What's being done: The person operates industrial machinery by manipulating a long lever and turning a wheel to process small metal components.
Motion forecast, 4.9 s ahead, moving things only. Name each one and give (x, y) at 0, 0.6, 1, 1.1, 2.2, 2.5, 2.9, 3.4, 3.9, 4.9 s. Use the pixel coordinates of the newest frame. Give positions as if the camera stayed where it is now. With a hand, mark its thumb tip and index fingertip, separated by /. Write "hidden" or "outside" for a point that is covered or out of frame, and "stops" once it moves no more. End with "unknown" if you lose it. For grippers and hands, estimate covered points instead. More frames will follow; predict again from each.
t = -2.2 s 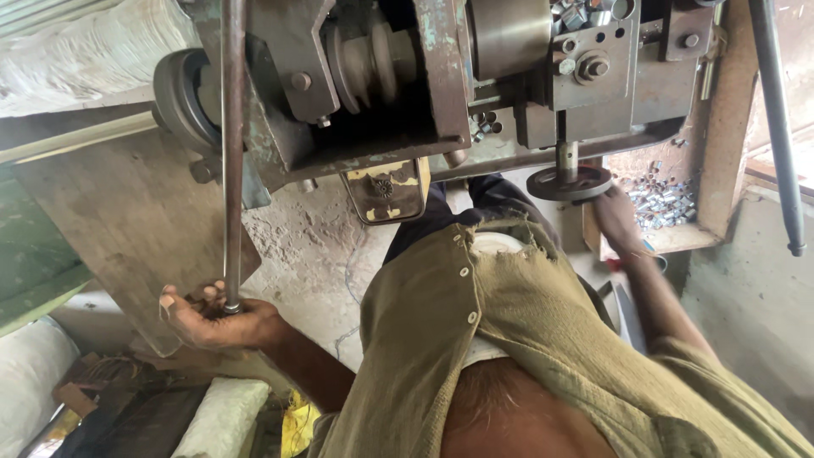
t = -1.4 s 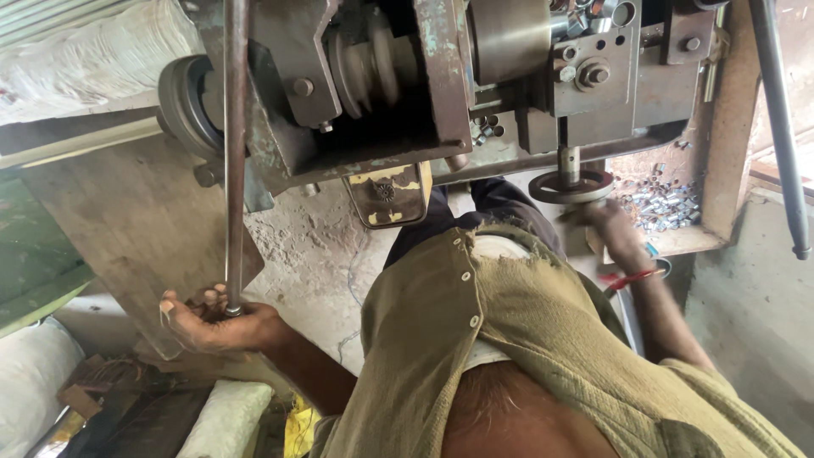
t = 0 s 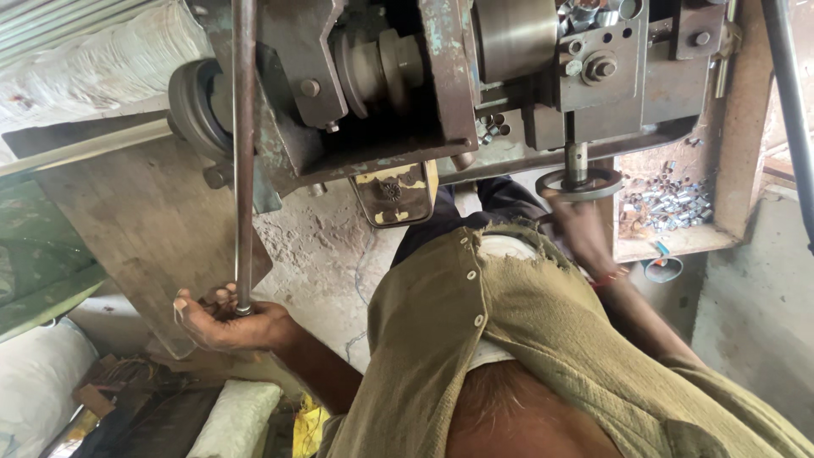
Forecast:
left hand: (221, 287)/(180, 301) (232, 291)/(193, 308) (197, 299)/(164, 304) (213, 292)/(173, 303) (218, 290)/(179, 302) (212, 300)/(176, 298) (197, 303)/(170, 306) (176, 306)/(155, 302) (179, 304)/(156, 303) (230, 289)/(181, 303)
right hand: (554, 198)/(552, 215) (548, 188)/(548, 186) (571, 206)/(559, 208) (592, 201)/(579, 200) (649, 164)/(602, 191) (573, 192)/(561, 210) (584, 215)/(565, 225) (531, 199)/(538, 208) (564, 196)/(552, 206) (631, 169)/(590, 196)

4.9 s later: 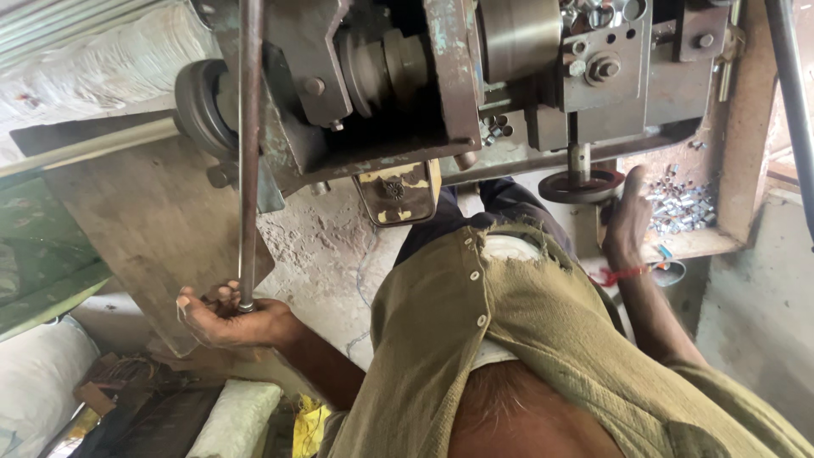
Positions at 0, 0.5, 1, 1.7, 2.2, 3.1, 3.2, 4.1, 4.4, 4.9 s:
left hand: (234, 289)/(186, 302) (201, 304)/(178, 294) (198, 307)/(177, 299) (213, 298)/(182, 296) (217, 298)/(185, 299) (191, 309)/(174, 300) (213, 307)/(179, 318) (224, 290)/(188, 297) stops
right hand: (636, 171)/(594, 198) (595, 210)/(576, 217) (544, 202)/(540, 197) (651, 171)/(607, 178) (664, 161)/(611, 183) (583, 221)/(569, 228) (545, 199)/(549, 208) (610, 181)/(583, 203) (659, 165)/(611, 176) (662, 161)/(613, 185)

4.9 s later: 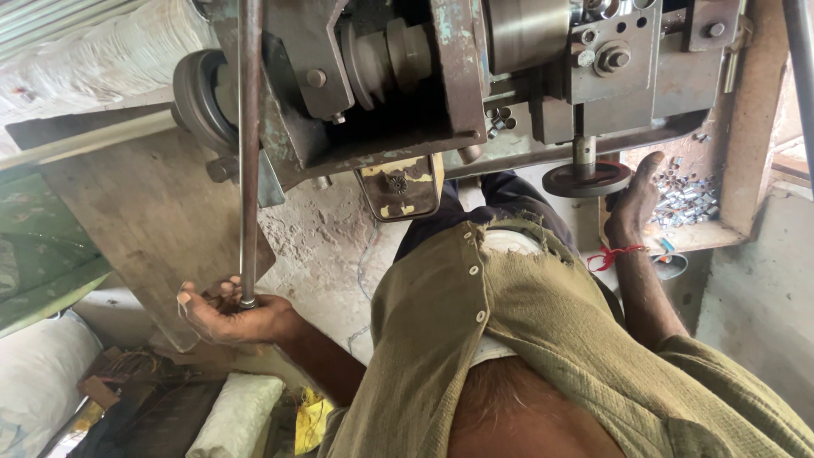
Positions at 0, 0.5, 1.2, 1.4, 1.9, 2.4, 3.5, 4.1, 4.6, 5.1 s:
left hand: (227, 282)/(186, 297) (228, 283)/(185, 298) (220, 282)/(181, 299) (187, 304)/(167, 296) (231, 283)/(184, 299) (215, 293)/(186, 294) (194, 309)/(179, 296) (230, 281)/(181, 298) (212, 296)/(184, 290) (203, 301)/(182, 290)
right hand: (664, 157)/(613, 181) (574, 181)/(569, 181) (544, 189)/(544, 200) (605, 192)/(591, 183) (656, 162)/(609, 174) (667, 155)/(618, 186) (566, 185)/(563, 187) (588, 186)/(568, 194) (667, 161)/(616, 188) (606, 179)/(589, 188)

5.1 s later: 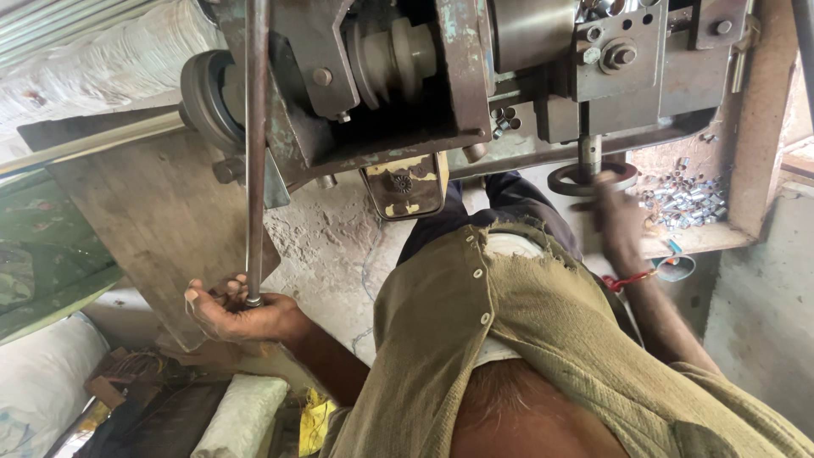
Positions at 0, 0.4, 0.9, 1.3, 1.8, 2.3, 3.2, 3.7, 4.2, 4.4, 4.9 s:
left hand: (203, 299)/(183, 288) (195, 303)/(196, 277) (203, 296)/(178, 288) (215, 287)/(180, 292) (217, 292)/(184, 290) (210, 298)/(184, 296) (230, 286)/(192, 298) (214, 292)/(185, 290) (229, 281)/(186, 295) (215, 289)/(181, 294) (195, 299)/(184, 288)
right hand: (604, 179)/(589, 188) (608, 203)/(589, 210) (550, 195)/(546, 197) (557, 192)/(556, 204) (662, 160)/(611, 181) (656, 162)/(611, 184) (577, 186)/(569, 182) (559, 195)/(558, 196) (663, 162)/(613, 182) (665, 162)/(614, 188) (572, 190)/(567, 201)

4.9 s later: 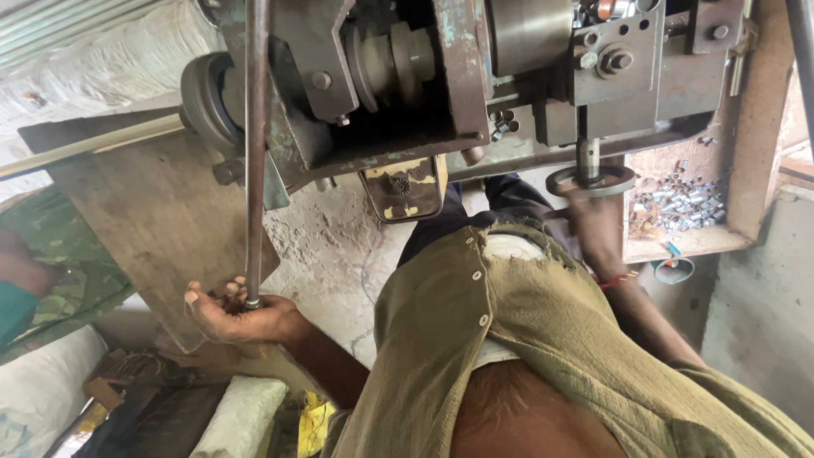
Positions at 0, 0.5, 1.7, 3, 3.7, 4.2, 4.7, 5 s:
left hand: (195, 300)/(185, 289) (226, 292)/(193, 299) (233, 282)/(184, 298) (229, 289)/(192, 305) (226, 281)/(183, 295) (230, 277)/(184, 295) (234, 280)/(185, 297) (217, 291)/(179, 293)
right hand: (572, 193)/(567, 204) (550, 210)/(545, 214) (659, 165)/(605, 181) (545, 193)/(549, 202) (553, 197)/(545, 194) (662, 168)/(610, 187) (646, 164)/(607, 191) (553, 189)/(554, 191)

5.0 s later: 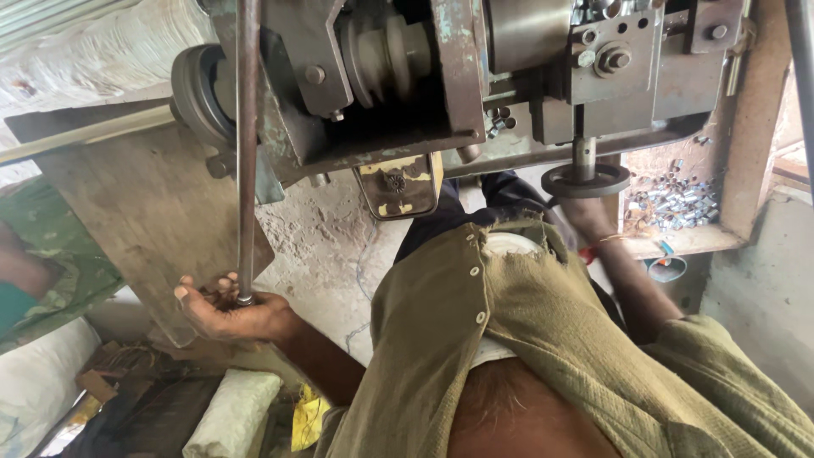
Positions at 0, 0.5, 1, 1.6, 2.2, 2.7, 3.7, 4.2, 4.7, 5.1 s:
left hand: (213, 288)/(174, 290) (236, 289)/(203, 303) (221, 295)/(185, 296) (229, 275)/(179, 293) (233, 276)/(186, 293) (223, 278)/(183, 291) (216, 287)/(179, 290) (229, 276)/(184, 294) (196, 291)/(163, 297) (203, 297)/(170, 303)
right hand: (553, 184)/(554, 187) (575, 182)/(567, 184) (602, 186)/(594, 173) (664, 161)/(612, 180) (607, 178)/(588, 202) (568, 210)/(552, 222) (617, 179)/(591, 184) (666, 161)/(611, 182) (543, 187)/(550, 183) (551, 210)/(540, 214)

